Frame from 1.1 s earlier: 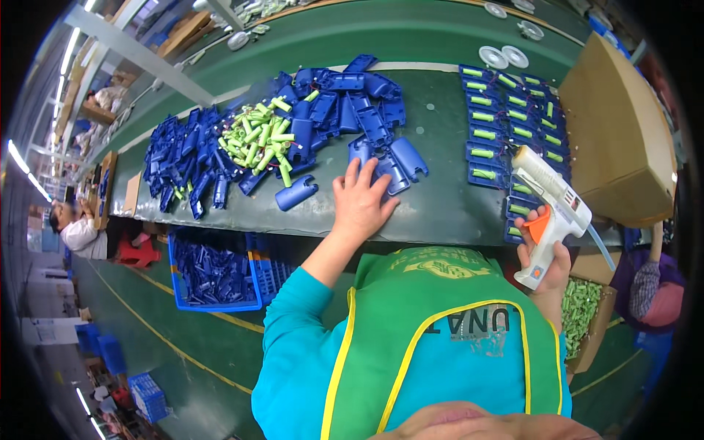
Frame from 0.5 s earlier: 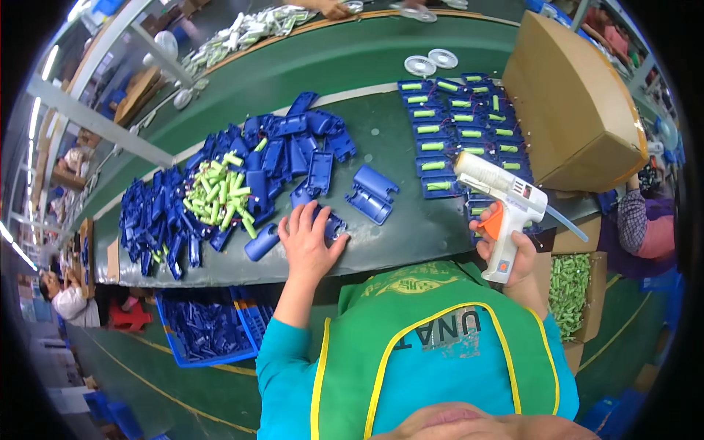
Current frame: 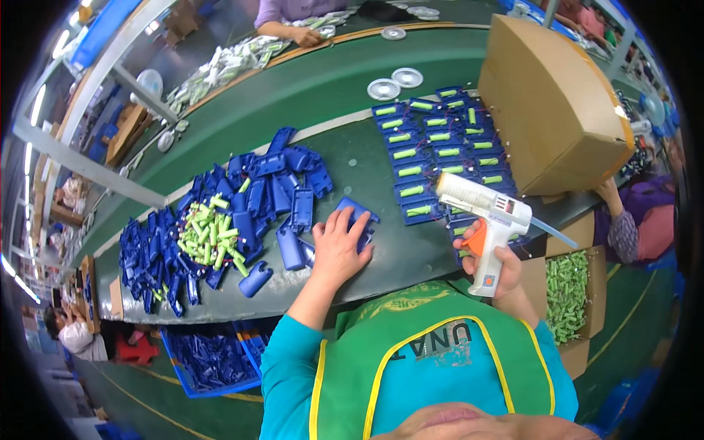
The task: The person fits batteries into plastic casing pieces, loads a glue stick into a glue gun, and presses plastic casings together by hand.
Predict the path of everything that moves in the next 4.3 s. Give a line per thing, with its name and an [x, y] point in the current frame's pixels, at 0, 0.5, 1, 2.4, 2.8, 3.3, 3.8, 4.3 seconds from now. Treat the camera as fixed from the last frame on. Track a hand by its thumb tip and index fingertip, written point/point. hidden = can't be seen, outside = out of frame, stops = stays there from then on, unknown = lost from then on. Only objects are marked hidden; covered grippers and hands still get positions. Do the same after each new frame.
blue plastic casing half: [356, 211] [347, 206] [342, 208] [327, 232] [327, 232] [327, 232] [388, 239] [387, 248]
blue plastic casing half: [362, 235] hidden hidden [370, 258] [373, 259] [337, 265] [370, 263] [344, 232]
left hand: [366, 248]/[367, 215] [363, 243]/[353, 221] [344, 229]/[341, 200] [317, 241]/[322, 229] [374, 279]/[372, 262] [339, 280]/[337, 274] [364, 278]/[364, 270] [338, 245]/[340, 240]

